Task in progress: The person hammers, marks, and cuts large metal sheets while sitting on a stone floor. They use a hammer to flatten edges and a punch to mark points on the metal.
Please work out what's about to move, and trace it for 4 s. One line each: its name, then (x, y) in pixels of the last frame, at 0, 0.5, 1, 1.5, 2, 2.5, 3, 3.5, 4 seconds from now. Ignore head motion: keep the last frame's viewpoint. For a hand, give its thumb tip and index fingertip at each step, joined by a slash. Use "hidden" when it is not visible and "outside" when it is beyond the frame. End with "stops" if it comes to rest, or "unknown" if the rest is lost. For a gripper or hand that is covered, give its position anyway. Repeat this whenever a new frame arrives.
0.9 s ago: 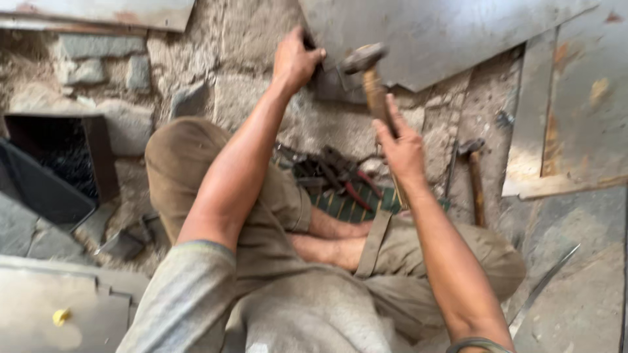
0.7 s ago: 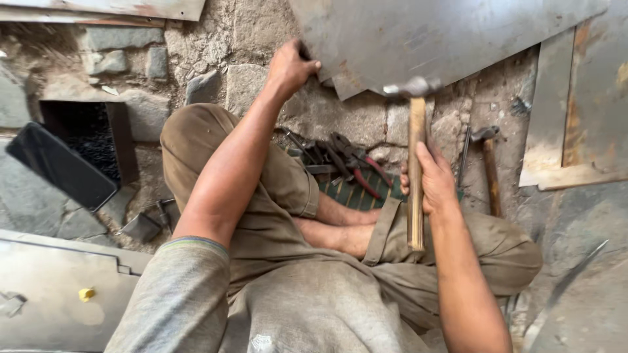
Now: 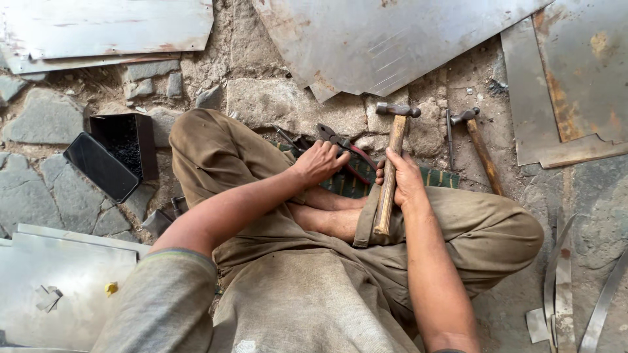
large ball-peen hammer with light wooden handle: (391, 165) (386, 160) (369, 156) (380, 161) (383, 152) (381, 157) (377, 155) (374, 137) (366, 65)
dark steel punch: (319, 150) (258, 51) (273, 20) (292, 10) (284, 14) (283, 15) (296, 16) (301, 11) (312, 21)
large metal sheet with notched corner: (388, 39) (388, 39) (399, 12) (383, 13) (383, 20) (374, 12) outside stops
left hand: (334, 159)/(341, 151) (277, 54)/(269, 55) (284, 19)/(278, 22) (296, 6)/(289, 2) (290, 12)/(284, 5) (292, 14)/(285, 9) (305, 14)/(295, 8) (312, 13)/(302, 6) (316, 19)/(312, 14)
right hand: (389, 149)/(388, 151) (386, 144)/(382, 151) (373, 139)/(362, 138) (373, 153)/(369, 152) (371, 154)/(371, 150) (369, 156)/(369, 152) (365, 153)/(366, 150) (361, 140)/(364, 140) (364, 73)/(363, 88)

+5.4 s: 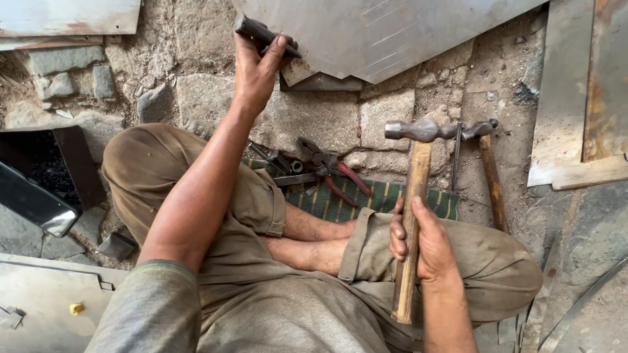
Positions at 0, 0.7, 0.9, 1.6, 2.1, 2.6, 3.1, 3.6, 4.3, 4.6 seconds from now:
large ball-peen hammer with light wooden handle: (413, 216) (410, 128) (345, 101) (378, 215) (377, 214) (377, 211) (375, 210) (395, 209) (463, 126) (396, 122)
dark steel punch: (267, 37) (293, 47) (296, 49) (206, 21) (189, 19) (203, 23) (179, 15) (278, 23) (306, 43) (286, 30)
large metal sheet with notched corner: (378, 31) (377, 14) (377, 14) outside outside outside (360, 2) outside stops
left hand: (279, 41)/(263, 31) (307, 48)/(298, 39) (309, 50)/(297, 37) (230, 21)/(228, 29) (213, 19)/(208, 25) (223, 25)/(217, 27) (202, 11)/(192, 6) (293, 25)/(275, 12) (320, 48)/(310, 33) (303, 32)/(291, 21)
right hand: (419, 200)/(399, 207) (400, 165)/(387, 154) (349, 126)/(356, 125) (389, 186)/(366, 202) (389, 186)/(365, 202) (388, 183)/(365, 198) (388, 182)/(365, 198) (403, 190)/(382, 202) (421, 166)/(406, 148) (397, 135)/(390, 149)

